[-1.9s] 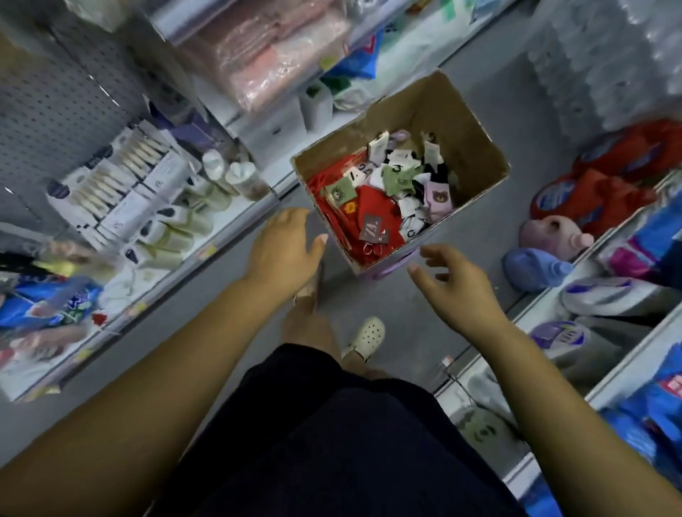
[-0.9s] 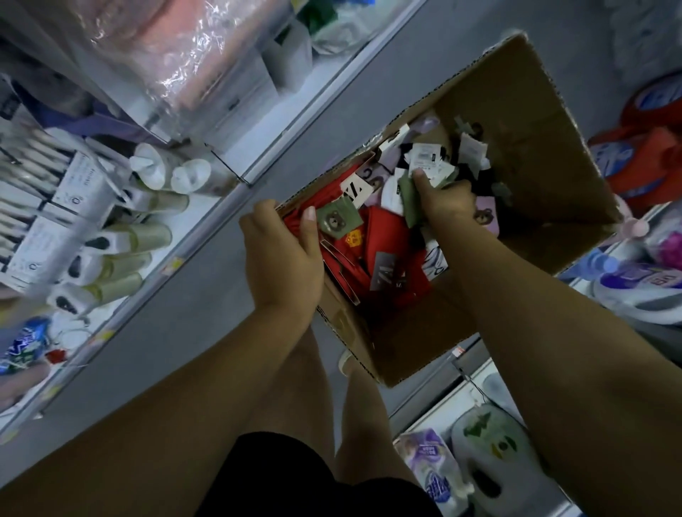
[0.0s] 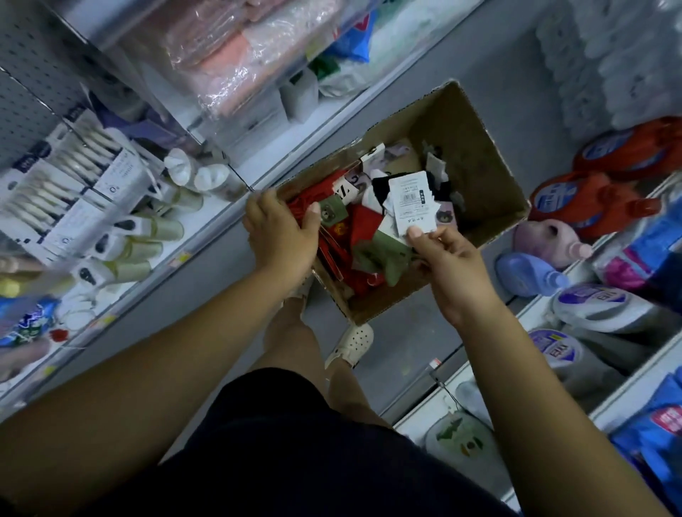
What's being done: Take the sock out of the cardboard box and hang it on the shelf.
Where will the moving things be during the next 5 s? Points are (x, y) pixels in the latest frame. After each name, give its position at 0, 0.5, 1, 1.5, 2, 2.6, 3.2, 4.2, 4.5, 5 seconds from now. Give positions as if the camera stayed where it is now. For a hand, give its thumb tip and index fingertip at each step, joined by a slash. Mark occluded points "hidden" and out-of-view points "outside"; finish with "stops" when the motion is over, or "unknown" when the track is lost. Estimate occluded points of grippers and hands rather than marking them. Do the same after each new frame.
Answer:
green bear sock: (386, 254) (403, 454) outside outside outside outside hidden hidden hidden hidden
black sock with white tag: (401, 196) (346, 463) outside outside outside hidden hidden hidden hidden hidden
left hand: (313, 203)/(278, 194) (374, 413)/(350, 358) outside outside outside unknown
right hand: (410, 230)/(416, 237) (399, 414)/(394, 413) outside/(238, 515) outside outside unknown

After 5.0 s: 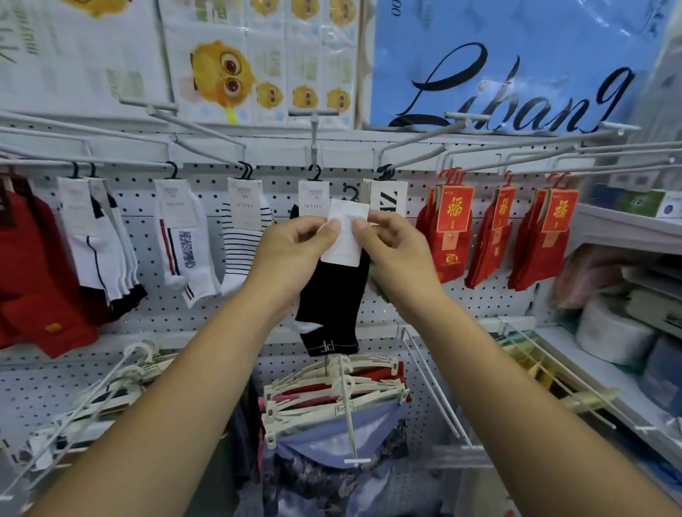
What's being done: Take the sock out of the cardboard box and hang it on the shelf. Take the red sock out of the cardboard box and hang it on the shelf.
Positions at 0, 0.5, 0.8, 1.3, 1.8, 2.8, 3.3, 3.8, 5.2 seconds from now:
black sock with white tag: (335, 286) (338, 256) (315, 257) (319, 253) (312, 256) stops
left hand: (336, 220)/(344, 225) (330, 158)/(318, 156) (323, 157)/(324, 157) (319, 196)/(305, 181) outside/(334, 496) unknown
right hand: (359, 221)/(361, 218) (341, 189)/(345, 180) (320, 189)/(325, 181) (340, 219)/(346, 204) outside/(434, 499) unknown

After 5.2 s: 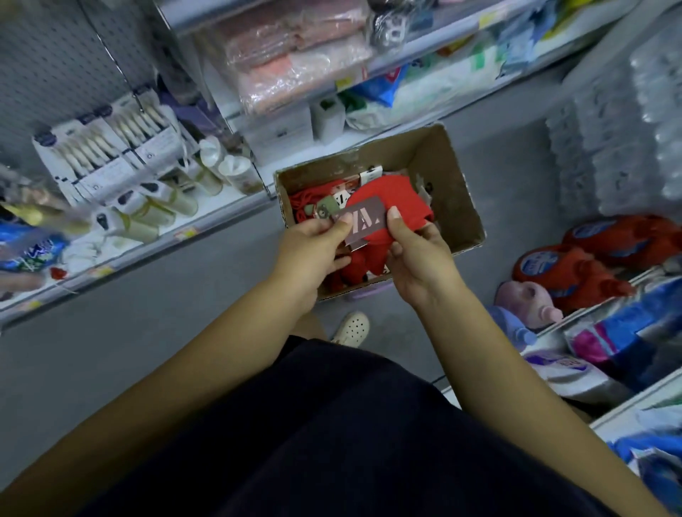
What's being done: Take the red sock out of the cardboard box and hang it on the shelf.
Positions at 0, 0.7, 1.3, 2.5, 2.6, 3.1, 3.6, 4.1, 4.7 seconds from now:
red sock with brown tag: (386, 211) (357, 228) (141, 251) hidden hidden hidden hidden hidden hidden
red sock with brown tag: (368, 256) (339, 264) (63, 332) hidden hidden hidden hidden hidden hidden
left hand: (349, 217)/(349, 225) (336, 206)/(335, 192) outside/(55, 174) unknown
right hand: (391, 213)/(394, 211) (380, 213)/(382, 177) (54, 222)/(77, 174) unknown

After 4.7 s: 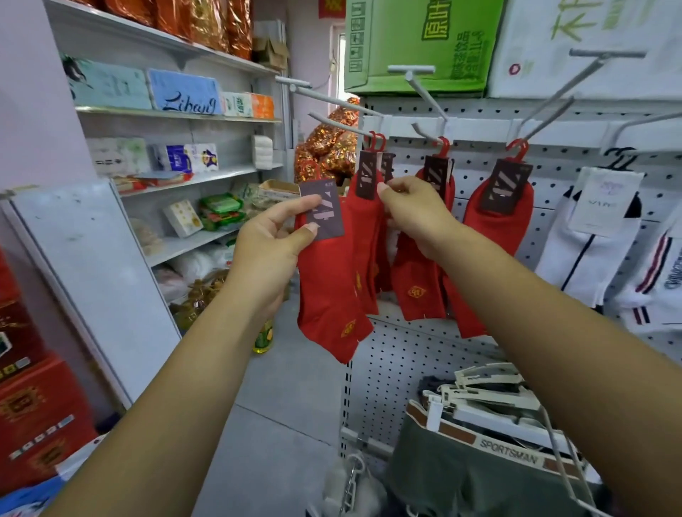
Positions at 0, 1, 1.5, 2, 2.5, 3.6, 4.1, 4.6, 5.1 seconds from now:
red sock with brown tag: (364, 224) (385, 260) (385, 260) (385, 260) hidden hidden hidden hidden hidden
red sock with brown tag: (329, 275) (433, 241) (417, 246) (453, 261) hidden hidden hidden hidden hidden
left hand: (315, 228)/(321, 199) (434, 137)/(429, 133) (428, 139)/(426, 143) (470, 368)/(463, 340) outside unknown
right hand: (379, 184)/(378, 194) (451, 175)/(457, 172) (436, 201)/(445, 198) (570, 425)/(579, 367) unknown

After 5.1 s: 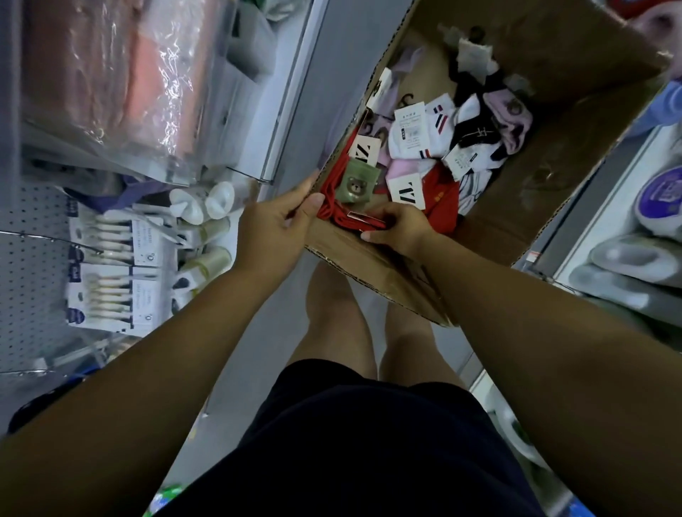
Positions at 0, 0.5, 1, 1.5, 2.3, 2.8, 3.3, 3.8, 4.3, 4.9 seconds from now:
red sock with red and gold tag: (357, 219) (378, 205) (371, 211) (354, 219) (460, 254) (587, 337) outside outside outside outside
red sock with red and gold tag: hidden hidden hidden hidden (518, 269) outside (651, 463) outside outside outside
left hand: (318, 196)/(312, 169) (317, 196)/(314, 172) (317, 194)/(314, 172) (317, 193)/(316, 172) (462, 268)/(432, 234) (531, 298)/(507, 266) (405, 472)/(406, 451) outside outside outside
right hand: (362, 241)/(370, 221) (383, 214)/(384, 209) (374, 213)/(377, 213) (352, 227)/(363, 218) (506, 220)/(469, 223) outside outside/(635, 380) outside outside outside

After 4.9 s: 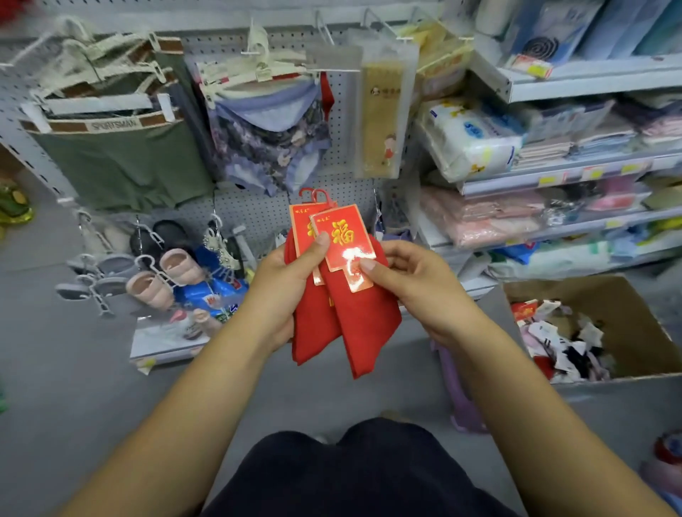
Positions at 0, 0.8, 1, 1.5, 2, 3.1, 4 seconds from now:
red sock with red and gold tag: (309, 288) (441, 51) outside outside outside outside outside
red sock with red and gold tag: (359, 288) (477, 96) (457, 69) outside outside outside outside
left hand: (329, 237)/(334, 240) (397, 72)/(377, 46) (386, 31)/(373, 8) outside outside outside outside
right hand: (361, 263)/(363, 250) (491, 47)/(483, 50) (470, 24)/(463, 27) outside outside outside outside

